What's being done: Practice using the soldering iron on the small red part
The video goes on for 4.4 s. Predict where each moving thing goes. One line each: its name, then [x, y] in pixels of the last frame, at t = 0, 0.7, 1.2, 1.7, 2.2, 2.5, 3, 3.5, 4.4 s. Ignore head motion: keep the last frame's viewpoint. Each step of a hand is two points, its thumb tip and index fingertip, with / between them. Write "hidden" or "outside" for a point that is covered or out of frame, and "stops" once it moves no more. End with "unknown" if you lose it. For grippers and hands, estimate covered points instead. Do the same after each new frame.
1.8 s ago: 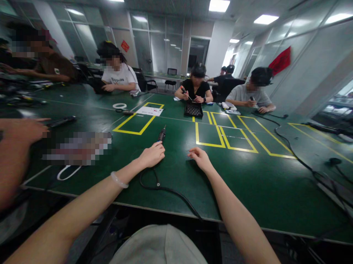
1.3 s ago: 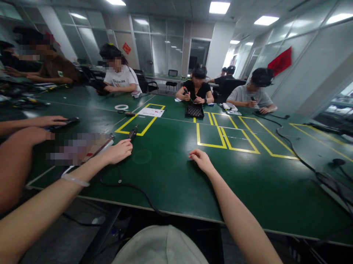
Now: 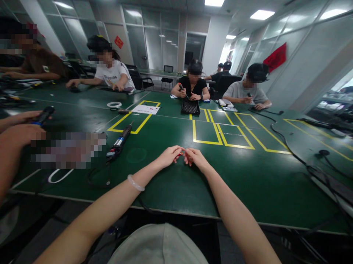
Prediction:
black corded soldering iron with blue label: [121, 140] [121, 140] [121, 140] [121, 140] [121, 140] [121, 140] [121, 142] [146, 142] [180, 141]
left hand: [183, 150]/[185, 152] [181, 154]/[182, 153] [180, 156]/[181, 151] [176, 152]/[179, 146] [142, 150]/[143, 146] [113, 155]/[105, 161] [119, 158]/[115, 165] [147, 159]/[143, 165] [182, 158]/[176, 160]
right hand: [185, 149]/[184, 155] [183, 154]/[184, 152] [181, 156]/[182, 153] [184, 152]/[186, 150] [183, 153]/[184, 152] [183, 154]/[184, 152] [183, 155]/[184, 153] [182, 156]/[183, 154] [187, 155]/[187, 153]

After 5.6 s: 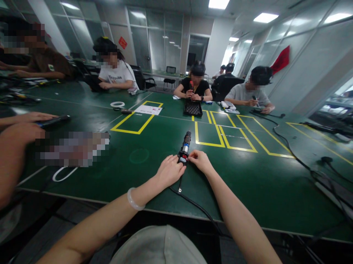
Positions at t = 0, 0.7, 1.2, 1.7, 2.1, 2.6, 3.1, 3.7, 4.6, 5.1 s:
black corded soldering iron with blue label: [185, 147] [185, 144] [184, 145] [152, 140] [130, 136] [128, 138] [126, 141] stops
left hand: [186, 167]/[183, 168] [192, 159]/[191, 155] [190, 160]/[188, 161] [156, 153]/[153, 156] [132, 150]/[132, 152] [130, 151]/[126, 149] [181, 151]/[181, 155] [184, 153]/[185, 153] [184, 158]/[184, 155] [158, 149]/[159, 148]
right hand: [189, 158]/[189, 159] [190, 154]/[190, 161] [193, 152]/[192, 157] [191, 153]/[190, 159] [190, 154]/[189, 159] [190, 155]/[189, 160] [188, 154]/[188, 160] [185, 156]/[186, 157] stops

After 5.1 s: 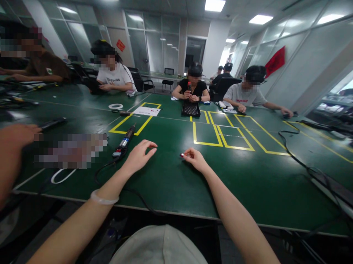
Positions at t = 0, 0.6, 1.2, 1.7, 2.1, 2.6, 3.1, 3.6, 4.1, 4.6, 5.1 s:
black corded soldering iron with blue label: [124, 142] [125, 142] [147, 142] [181, 146] [181, 145] [181, 145] [183, 144] [182, 143] [159, 141] [125, 136] [119, 139]
left hand: [155, 149]/[156, 148] [123, 159]/[115, 166] [152, 157]/[148, 159] [183, 165]/[177, 164] [183, 164]/[178, 164] [183, 166]/[178, 165] [184, 147]/[187, 145] [188, 156]/[187, 158] [163, 156]/[162, 159] [127, 151]/[126, 151] [121, 151]/[118, 147]
right hand: [183, 157]/[185, 155] [183, 158]/[185, 156] [183, 159]/[184, 156] [186, 159]/[186, 156] [186, 158]/[186, 156] [185, 158]/[186, 157] [185, 157]/[186, 157] [191, 155]/[188, 155] [189, 154]/[187, 156] stops

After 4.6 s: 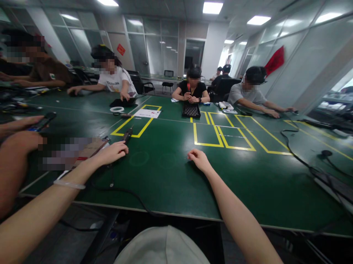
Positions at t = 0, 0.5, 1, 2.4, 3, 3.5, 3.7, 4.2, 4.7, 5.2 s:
black corded soldering iron with blue label: [126, 139] [120, 142] [120, 142] [120, 142] [120, 142] [122, 145] [129, 143] [168, 143] [179, 145] [177, 146]
left hand: [128, 153]/[127, 154] [122, 154]/[120, 150] [140, 148]/[138, 148] [182, 159]/[183, 156] [125, 158]/[123, 153] [122, 161]/[115, 167] [133, 159]/[128, 162] [172, 160]/[167, 160] [184, 164]/[179, 163] [183, 163]/[178, 164]
right hand: [190, 155]/[188, 156] [189, 156]/[187, 157] [188, 156]/[187, 157] [182, 159]/[183, 156] [184, 159]/[184, 158] [184, 159]/[184, 158] [184, 159]/[184, 158] [187, 158]/[186, 155] [189, 158]/[188, 155] [185, 157]/[185, 155]

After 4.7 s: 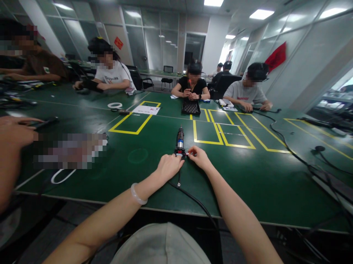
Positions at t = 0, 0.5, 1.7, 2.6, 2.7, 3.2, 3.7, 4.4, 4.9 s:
black corded soldering iron with blue label: [180, 142] [178, 143] [179, 138] [123, 135] [119, 135] [116, 137] [115, 141] stops
left hand: [184, 161]/[179, 160] [184, 161]/[178, 161] [187, 153]/[185, 154] [126, 151]/[125, 152] [120, 152]/[120, 152] [119, 148]/[116, 148] [183, 148]/[185, 149] [182, 155]/[182, 153] [181, 156]/[182, 153]
right hand: [190, 155]/[189, 153] [185, 154]/[185, 153] [190, 147]/[189, 151] [188, 150]/[187, 155] [188, 151]/[187, 155] [188, 151]/[187, 155] [184, 152]/[183, 157] [183, 152]/[184, 153] [182, 157]/[184, 152]

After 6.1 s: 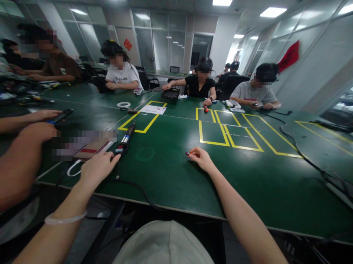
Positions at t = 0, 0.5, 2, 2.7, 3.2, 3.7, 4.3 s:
black corded soldering iron with blue label: [126, 138] [133, 138] [187, 142] [187, 140] [184, 138] [156, 135] [137, 133]
left hand: [120, 155]/[113, 160] [138, 154]/[135, 155] [189, 161]/[186, 160] [185, 146]/[184, 141] [192, 150]/[191, 152] [157, 151]/[161, 149] [135, 147]/[137, 140]
right hand: [189, 156]/[190, 154] [188, 156]/[189, 154] [193, 153]/[192, 152] [196, 152]/[192, 152] stops

